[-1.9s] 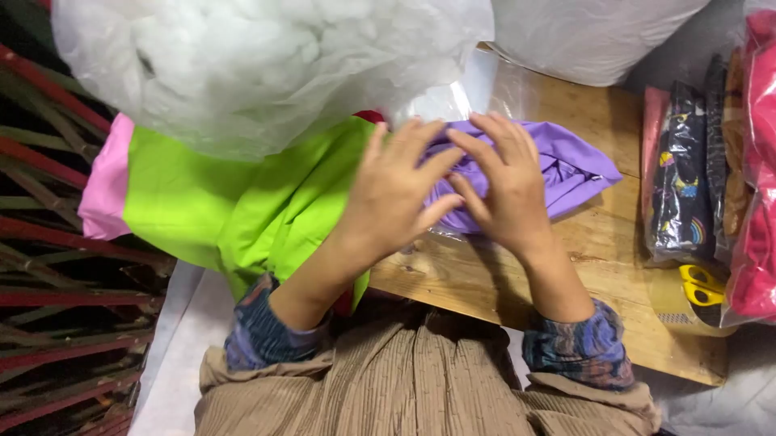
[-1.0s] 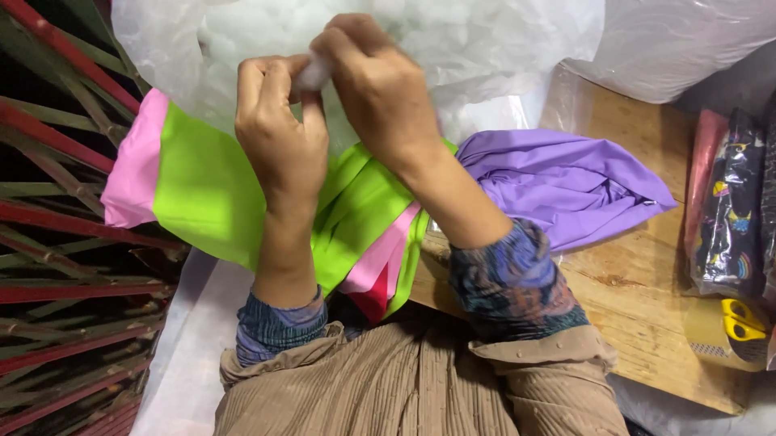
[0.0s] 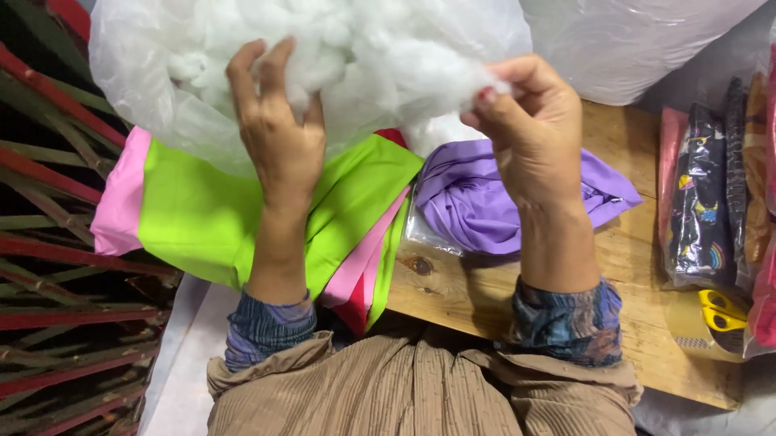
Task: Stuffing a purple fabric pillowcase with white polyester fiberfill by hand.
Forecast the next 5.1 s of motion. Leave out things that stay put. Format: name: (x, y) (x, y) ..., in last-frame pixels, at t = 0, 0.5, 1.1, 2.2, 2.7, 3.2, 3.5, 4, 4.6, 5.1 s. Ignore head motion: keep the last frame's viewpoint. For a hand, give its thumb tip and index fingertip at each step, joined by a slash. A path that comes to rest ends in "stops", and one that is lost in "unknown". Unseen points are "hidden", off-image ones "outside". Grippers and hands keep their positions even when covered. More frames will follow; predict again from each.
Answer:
white fiberfill tuft: (439, 75) (524, 155) (523, 190) (515, 201) (570, 177) (515, 195) (513, 199) (581, 173) (518, 198) (535, 192)
left hand: (317, 84)/(290, 42) (528, 172)/(535, 112) (504, 212)/(518, 189) (499, 209)/(513, 181) (496, 194)/(504, 176) (513, 218)/(523, 161) (506, 209)/(507, 203) (507, 203)/(519, 184) (496, 234)/(491, 204) (522, 217)/(534, 176)
right hand: (478, 92)/(490, 80) (550, 160)/(555, 147) (547, 187)/(547, 183) (517, 207)/(520, 197) (604, 169)/(607, 169) (522, 206)/(531, 190) (516, 205)/(523, 198) (606, 166)/(605, 172) (542, 215)/(541, 208) (538, 202)/(541, 193)

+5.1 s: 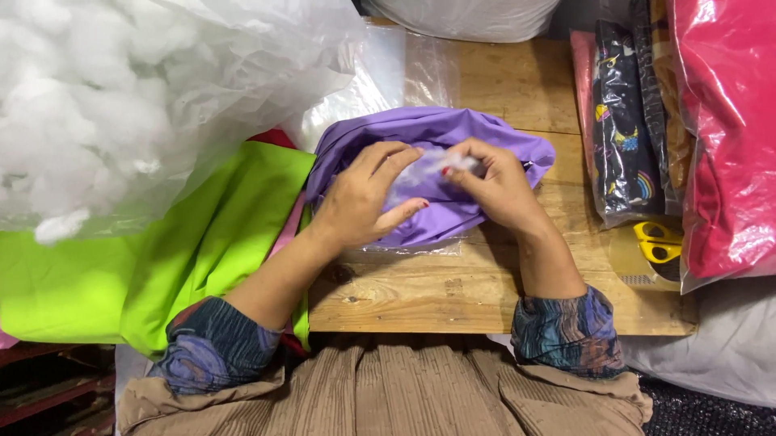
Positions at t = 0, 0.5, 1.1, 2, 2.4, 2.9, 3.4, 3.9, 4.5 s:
white fiberfill tuft: (430, 170) (412, 182) (412, 187) (403, 179) (413, 184) (408, 183) (395, 189) (379, 197) (379, 197)
left hand: (422, 202)/(421, 154) (400, 184)/(409, 168) (412, 196)/(412, 178) (386, 183)/(395, 167) (384, 194)/(405, 149) (381, 196)/(394, 161) (347, 206)/(362, 189) (76, 234)/outside (139, 170)/(59, 126)
right hand: (442, 177)/(443, 167) (435, 180)/(434, 168) (424, 188)/(423, 175) (508, 124)/(522, 114) (472, 154)/(471, 131) (431, 179)/(424, 175) (358, 200)/(352, 188) (92, 203)/(47, 197) (229, 97)/(219, 64)

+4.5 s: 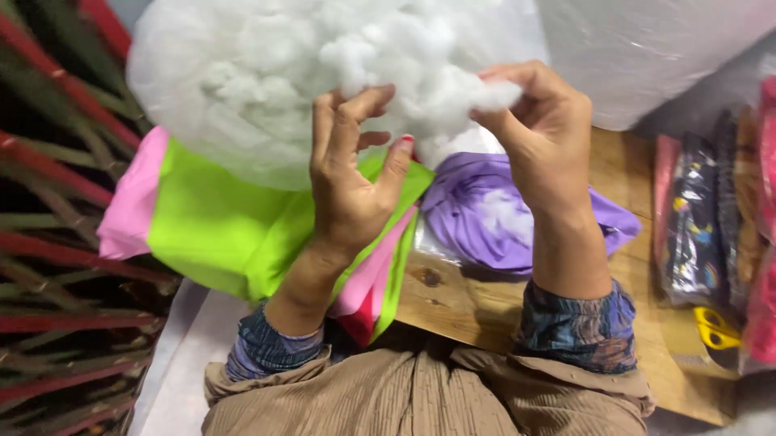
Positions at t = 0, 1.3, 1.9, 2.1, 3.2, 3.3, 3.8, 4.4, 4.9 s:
white fiberfill tuft: (458, 97) (486, 163) (533, 182) (521, 185) (519, 206) (519, 205) (530, 205) (509, 190) (512, 200)
left hand: (402, 137)/(388, 95) (510, 186)/(512, 145) (542, 196)/(538, 181) (524, 185)/(522, 183) (524, 241)/(528, 199) (530, 225)/(529, 193) (507, 213)/(516, 204) (505, 198)/(507, 176) (502, 211)/(511, 189)
right hand: (471, 106)/(482, 83) (490, 175)/(502, 169) (545, 201)/(552, 192) (538, 204)/(541, 199) (530, 215)/(542, 215) (530, 217)/(542, 216) (554, 211)/(565, 205) (645, 186)/(666, 182) (522, 224)/(537, 198)

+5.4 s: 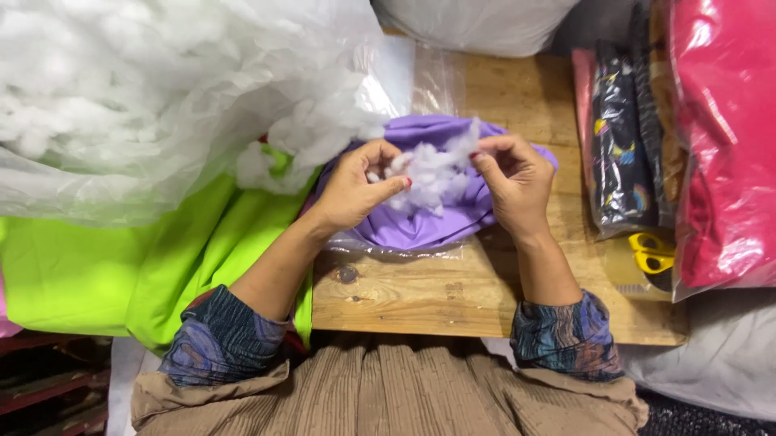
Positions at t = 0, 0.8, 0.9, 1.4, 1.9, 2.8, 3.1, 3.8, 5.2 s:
white fiberfill tuft: (434, 165) (415, 175) (417, 177) (413, 178) (443, 171) (431, 190) (439, 185) (446, 172) (406, 188)
left hand: (406, 183)/(403, 164) (406, 179)/(405, 159) (408, 178)/(407, 163) (416, 189)/(419, 162) (413, 179)/(414, 178) (430, 209)/(427, 193) (425, 202)/(427, 191) (407, 182)/(416, 173) (346, 140)/(348, 132)
right hand: (475, 150)/(478, 143) (581, 137)/(582, 127) (532, 143)/(527, 133) (432, 186)/(428, 183) (480, 155)/(484, 146) (431, 177)/(434, 171) (441, 168)/(448, 166) (497, 154)/(493, 156) (424, 174)/(425, 159)

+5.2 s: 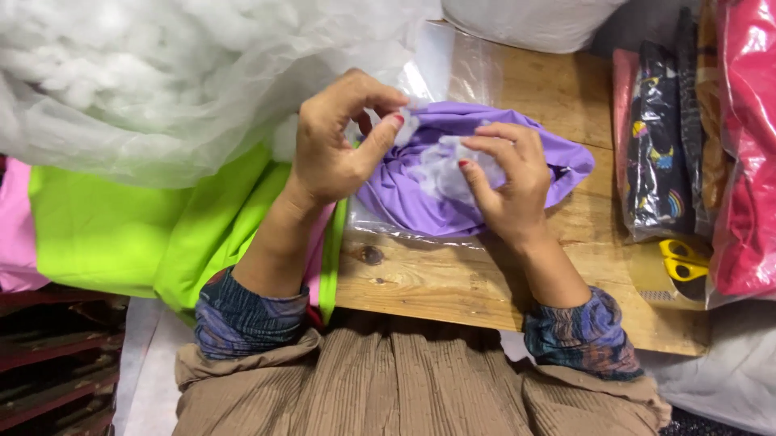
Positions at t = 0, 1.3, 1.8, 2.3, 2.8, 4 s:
white fiberfill tuft: (400, 124) (505, 140) (463, 156) (493, 151) (468, 144) (506, 144)
left hand: (397, 113)/(402, 104) (455, 178)/(459, 110) (456, 170)/(466, 155) (445, 170)/(451, 169) (426, 156)/(443, 120) (442, 167)/(447, 158)
right hand: (465, 157)/(469, 142) (491, 152)/(496, 132) (465, 172)/(497, 135) (509, 147)/(508, 147) (525, 147)/(531, 129) (547, 138)/(547, 134)

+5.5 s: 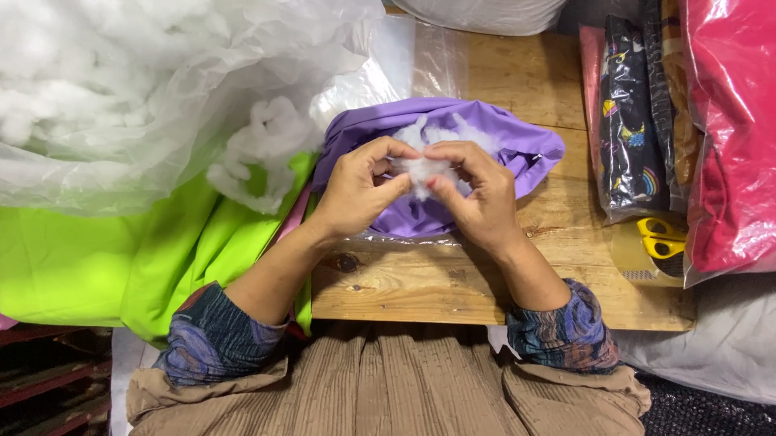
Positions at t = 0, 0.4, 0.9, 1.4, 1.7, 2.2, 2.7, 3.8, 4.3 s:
white fiberfill tuft: (420, 172) (418, 172) (454, 144) (424, 167) (429, 165) (430, 165) (424, 181) stops
white fiberfill tuft: (261, 148) (261, 148) (261, 148) (261, 148) (261, 148) (261, 148) (261, 148) (438, 135) (424, 139)
left hand: (413, 182)/(418, 157) (409, 177)/(415, 161) (383, 151)/(391, 133) (424, 200)/(418, 185) (396, 179)/(393, 171) (423, 183)/(415, 168) (209, 198)/(208, 172) (451, 184)/(435, 97) (408, 154)/(409, 127)
right hand: (425, 177)/(428, 154) (431, 175)/(432, 173) (532, 126)/(544, 116) (436, 202)/(424, 176) (471, 175)/(466, 159) (448, 169)/(446, 138) (275, 220)/(261, 204) (464, 122)/(455, 130) (484, 120)/(474, 132)

